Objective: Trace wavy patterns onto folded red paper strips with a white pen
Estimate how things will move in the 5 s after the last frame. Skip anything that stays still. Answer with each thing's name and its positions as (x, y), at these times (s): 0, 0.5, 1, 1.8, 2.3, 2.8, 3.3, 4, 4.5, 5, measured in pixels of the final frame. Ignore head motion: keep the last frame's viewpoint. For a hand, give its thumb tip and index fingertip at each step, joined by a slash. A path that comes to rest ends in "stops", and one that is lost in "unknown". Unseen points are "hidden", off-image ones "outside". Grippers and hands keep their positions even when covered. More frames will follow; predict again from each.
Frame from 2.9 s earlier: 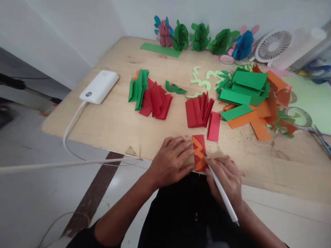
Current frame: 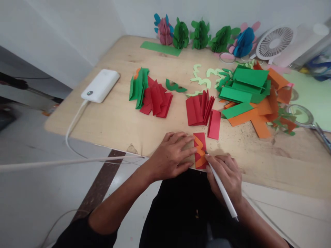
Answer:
white pen: (222, 187) (222, 187) (222, 187) (221, 187) (221, 187) (222, 188) (231, 170) (219, 152) (219, 155) (223, 162)
right hand: (209, 165)/(205, 156) (209, 165)/(204, 156) (209, 166)/(204, 156) (209, 165)/(204, 157) (209, 165)/(204, 157) (209, 165)/(203, 156) (210, 155)/(204, 149) (201, 145)/(198, 144) (201, 146)/(198, 145) (206, 151)/(202, 150)

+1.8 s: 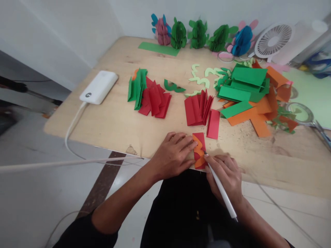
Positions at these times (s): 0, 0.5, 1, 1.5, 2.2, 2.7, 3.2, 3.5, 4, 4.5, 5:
white pen: (221, 187) (220, 187) (221, 188) (230, 170) (218, 152) (218, 155) (222, 162) (224, 162) (226, 151) (223, 146) (222, 146)
left hand: (194, 159)/(197, 146) (194, 160)/(197, 145) (190, 166)/(196, 151) stops
right hand: (208, 165)/(203, 157) (208, 165)/(203, 157) (208, 165)/(202, 156) (209, 155)/(202, 149) (199, 145)/(197, 144) (200, 146)/(197, 145) (205, 151)/(201, 150) (205, 151)/(202, 151) (203, 147)/(203, 147) (201, 145)/(200, 147) (201, 146)/(200, 148)

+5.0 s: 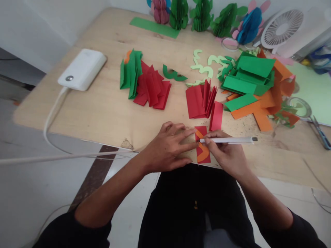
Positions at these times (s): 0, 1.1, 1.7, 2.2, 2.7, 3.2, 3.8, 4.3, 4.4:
white pen: (228, 141) (230, 141) (224, 182) (223, 181) (223, 182) (231, 167) (228, 165) (230, 168) (232, 169)
left hand: (191, 160)/(198, 145) (191, 160)/(198, 146) (191, 160)/(197, 146) (192, 174)/(201, 158) (188, 175)/(198, 160) stops
right hand: (205, 140)/(204, 142) (207, 137)/(206, 137) (210, 161)/(203, 154) (209, 162)/(202, 153) (209, 163)/(202, 154) (211, 156)/(205, 154) (207, 154)/(203, 153) (211, 156)/(206, 154) (211, 156)/(207, 155)

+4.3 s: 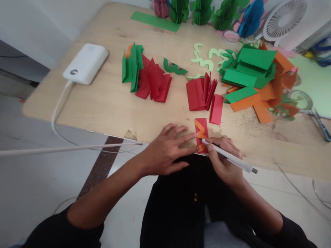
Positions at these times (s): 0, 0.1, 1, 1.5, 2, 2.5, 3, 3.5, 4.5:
white pen: (229, 156) (230, 157) (233, 163) (232, 164) (230, 164) (227, 167) (232, 152) (231, 150) (232, 147)
right hand: (210, 145)/(205, 143) (210, 145)/(206, 144) (212, 150)/(209, 149) (212, 151)/(208, 150) (212, 150)/(206, 143) (211, 152)/(205, 144) (209, 146)/(207, 149) (208, 145)/(207, 150) (210, 143)/(208, 147)

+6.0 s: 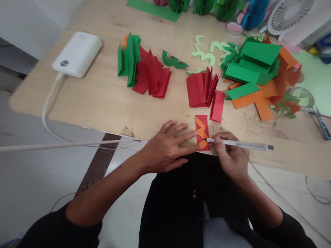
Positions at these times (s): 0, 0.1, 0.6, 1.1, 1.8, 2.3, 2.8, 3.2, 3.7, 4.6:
white pen: (239, 144) (239, 143) (247, 148) (245, 156) (237, 157) (234, 157) (218, 154) (224, 154) (232, 156) (226, 146)
orange wavy paper template: (202, 133) (201, 133) (202, 134) (203, 135) (202, 134) (203, 134) (210, 136) (215, 135) (221, 131) (224, 133)
folded red paper strip: (203, 133) (203, 133) (203, 133) (203, 133) (203, 133) (203, 133) (206, 133) (209, 135) (215, 133) (212, 134)
left hand: (187, 159)/(197, 149) (187, 159)/(197, 150) (186, 159)/(197, 150) (200, 140)/(198, 132) (196, 134)/(196, 133) (196, 133)/(196, 130) unknown
right hand: (216, 138)/(213, 141) (215, 138)/(212, 141) (223, 138)/(218, 135) (230, 142)/(225, 133) (228, 145)/(222, 137) (228, 145)/(221, 135) (210, 146)/(209, 136) (216, 146)/(217, 134) (219, 147)/(224, 133) (226, 135)/(225, 129)

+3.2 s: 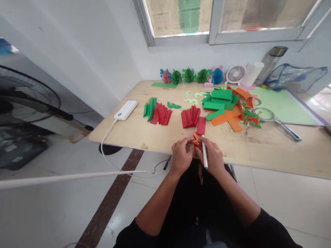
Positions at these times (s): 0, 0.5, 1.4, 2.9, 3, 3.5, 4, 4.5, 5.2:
white pen: (204, 153) (208, 152) (205, 147) (199, 154) stops
orange wavy paper template: (197, 141) (197, 136) (201, 138) (190, 140) stops
left hand: (193, 146)/(195, 140) (195, 147)/(197, 138) (197, 148)/(197, 138) (191, 152)/(191, 144) (191, 151)/(191, 143) (188, 147)/(190, 142) (187, 148)/(190, 143) (188, 148)/(190, 147) (187, 148)/(189, 148)
right hand: (198, 148)/(197, 140) (198, 147)/(200, 138) (202, 139)/(202, 136) (195, 149)/(191, 142) stops

